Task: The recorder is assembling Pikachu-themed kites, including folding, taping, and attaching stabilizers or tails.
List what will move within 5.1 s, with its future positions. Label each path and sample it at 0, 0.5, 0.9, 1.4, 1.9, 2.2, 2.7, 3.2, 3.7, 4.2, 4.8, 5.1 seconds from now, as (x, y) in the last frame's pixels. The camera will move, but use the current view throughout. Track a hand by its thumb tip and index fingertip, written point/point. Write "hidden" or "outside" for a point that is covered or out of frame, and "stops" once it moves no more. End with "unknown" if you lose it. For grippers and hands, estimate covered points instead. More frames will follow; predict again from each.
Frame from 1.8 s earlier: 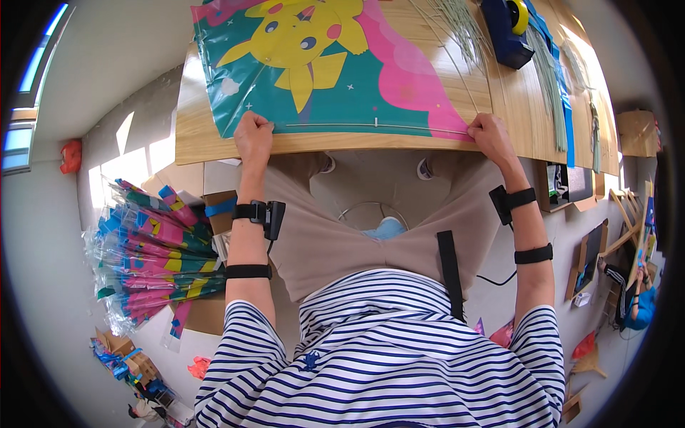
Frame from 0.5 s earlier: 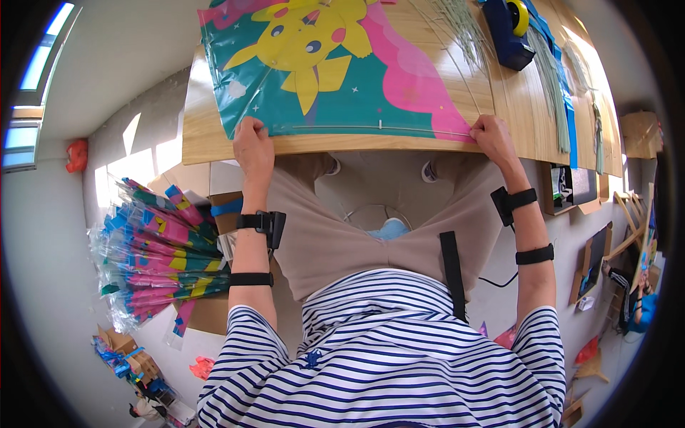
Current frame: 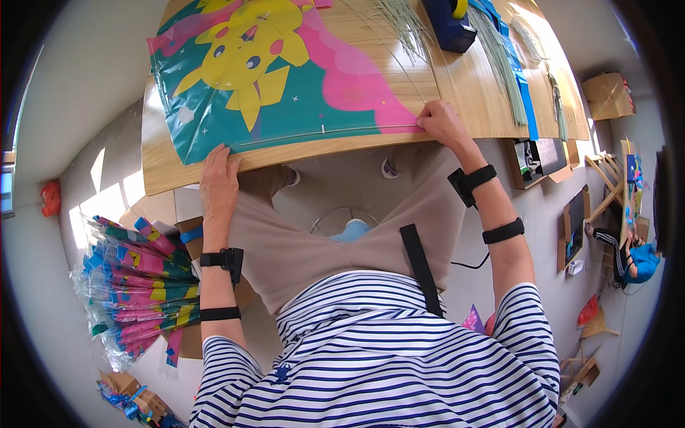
thin kite spar stick: (322, 131) (323, 131) (323, 132) (327, 130) (332, 130) (293, 136) (315, 134) (315, 133) (319, 133) stops
left hand: (234, 161)/(227, 149) (235, 163)/(228, 150) (238, 165)/(230, 149) (240, 167)/(234, 148) (243, 169)/(233, 150) (242, 169)/(232, 150) (236, 162)/(228, 144) (290, 163)/(282, 141) (288, 167)/(281, 143) (288, 168)/(280, 143) (285, 167)/(277, 142) (284, 181)/(277, 159)
right hand: (422, 119)/(424, 119) (423, 120)/(426, 121) (430, 122)/(439, 121) (263, 135)/(263, 136) (273, 136)/(274, 134) (307, 128)/(305, 131) (358, 118)/(358, 112) (333, 129)/(331, 127) (374, 127)/(369, 123) (422, 122)/(421, 123) (466, 57)/(469, 57) (462, 22)/(463, 28)

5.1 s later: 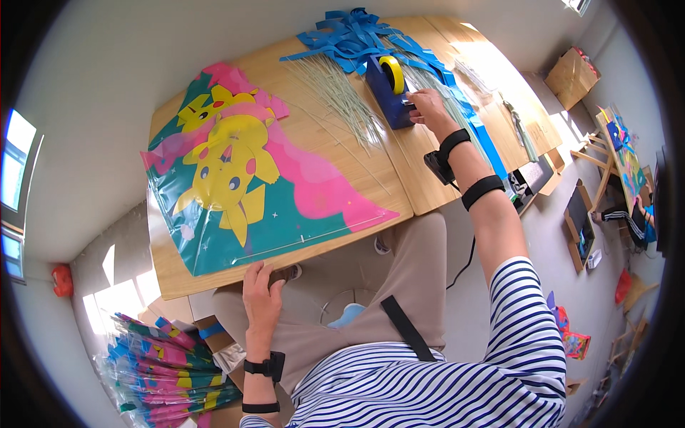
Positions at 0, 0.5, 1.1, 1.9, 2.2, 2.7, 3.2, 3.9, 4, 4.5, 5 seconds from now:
piece of clear tape: hidden hidden hidden (410, 114) (410, 117) (411, 119) (413, 132) (313, 225) (312, 229) (309, 225) (356, 170)
left hand: (279, 283)/(270, 267) (283, 288)/(276, 275) (282, 287)/(276, 274) (280, 285)/(275, 277) (281, 284)/(275, 278) (280, 282)/(275, 277) (280, 282)/(275, 278) (302, 286)/(295, 279) (305, 285)/(299, 277) (319, 278)/(313, 269) (317, 251)/(311, 242)
right hand: (405, 93)/(408, 97) (406, 90)/(409, 94) (415, 95)/(412, 96) (413, 123)/(414, 113) (420, 125)/(419, 121) (413, 120)/(412, 124) (415, 128)/(416, 131) (319, 221)/(320, 214) (317, 224)/(318, 218) (314, 218)/(315, 214) (352, 163)/(357, 165)

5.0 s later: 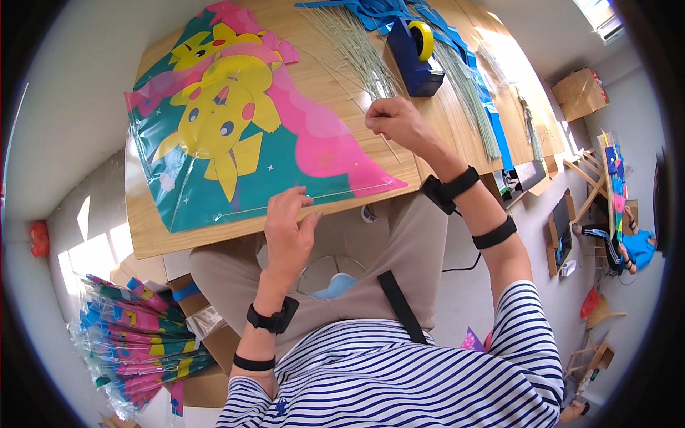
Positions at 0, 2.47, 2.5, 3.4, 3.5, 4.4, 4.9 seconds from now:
piece of clear tape: (369, 131) (302, 189) (302, 189) (306, 200) stops
left hand: (316, 216)/(310, 204) (311, 240)/(305, 229) (312, 241)/(306, 229) (279, 228)/(277, 219) (283, 229)/(280, 221) (292, 228)/(291, 219) (292, 226)/(291, 218)
right hand: (367, 122)/(371, 126) (311, 176)/(313, 176) (311, 176)/(313, 176) (309, 195)/(315, 199) stops

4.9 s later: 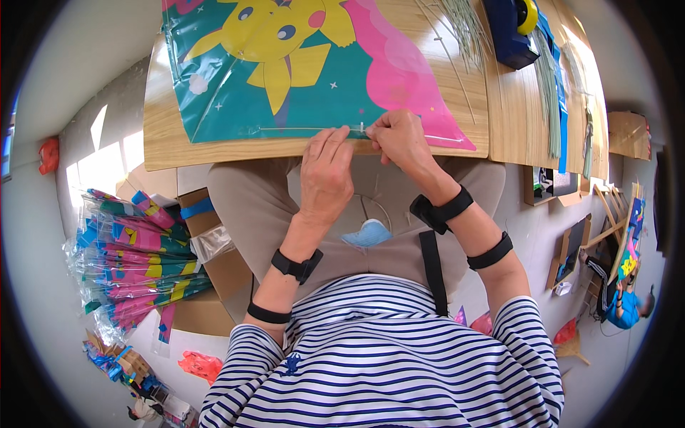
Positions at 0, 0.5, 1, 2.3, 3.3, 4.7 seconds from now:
left hand: (345, 158)/(347, 148) (342, 155)/(347, 147) (341, 153)/(348, 145) (343, 153)/(348, 147) (343, 154)/(350, 144) (345, 130)/(347, 127)
right hand: (371, 129)/(375, 139) (372, 130)/(375, 138) (386, 128)/(379, 135) (378, 128)/(378, 125) (371, 130)/(369, 129) (375, 125)/(377, 125)

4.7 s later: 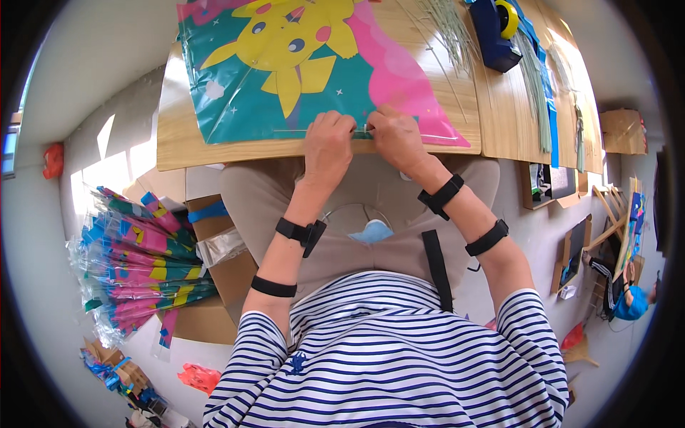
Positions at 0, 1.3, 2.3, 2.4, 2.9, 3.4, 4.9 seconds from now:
piece of clear tape: hidden hidden (509, 51) (508, 56) (503, 71) (367, 125) (371, 113)
left hand: (349, 131)/(350, 128) (348, 188)/(349, 186) (348, 192)/(348, 190) (349, 192)/(348, 190) (350, 190)/(352, 186) (369, 186)/(371, 173) (377, 171)/(380, 158)
right hand: (376, 127)/(377, 127) (514, 48)/(512, 50) (515, 54)/(508, 62) (512, 59)/(509, 62) (501, 71)/(500, 73) (384, 122)/(386, 121) (380, 95)/(380, 91)

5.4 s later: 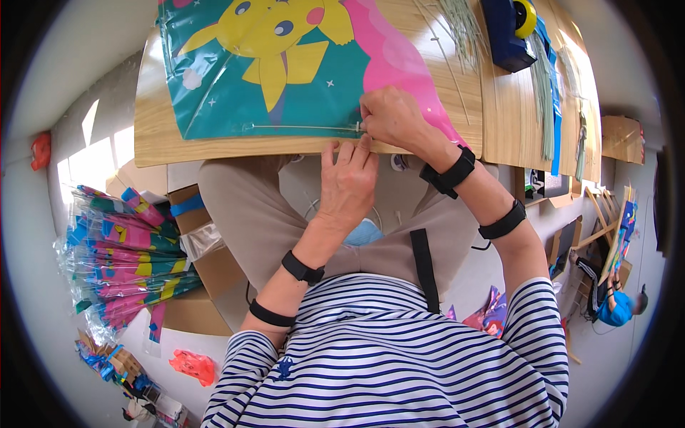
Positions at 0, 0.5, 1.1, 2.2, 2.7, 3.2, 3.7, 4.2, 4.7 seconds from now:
piece of clear tape: hidden hidden hidden hidden hidden (512, 64) (515, 62) (488, 67) (345, 114)
left hand: (368, 174)/(370, 156) (369, 176)/(370, 159) (369, 174)/(370, 151) (361, 177)/(360, 162) (359, 178)/(359, 164) (358, 178)/(358, 164) (360, 181)/(360, 167) (360, 190)/(360, 172) (349, 192)/(347, 177)
right hand: (373, 120)/(373, 116) (371, 113)/(369, 111) (373, 111)/(369, 108) (520, 41)/(519, 47) (520, 39)/(521, 46) (520, 65)/(512, 64) (518, 59)/(514, 65) (486, 60)/(486, 66) (361, 116)/(362, 111)

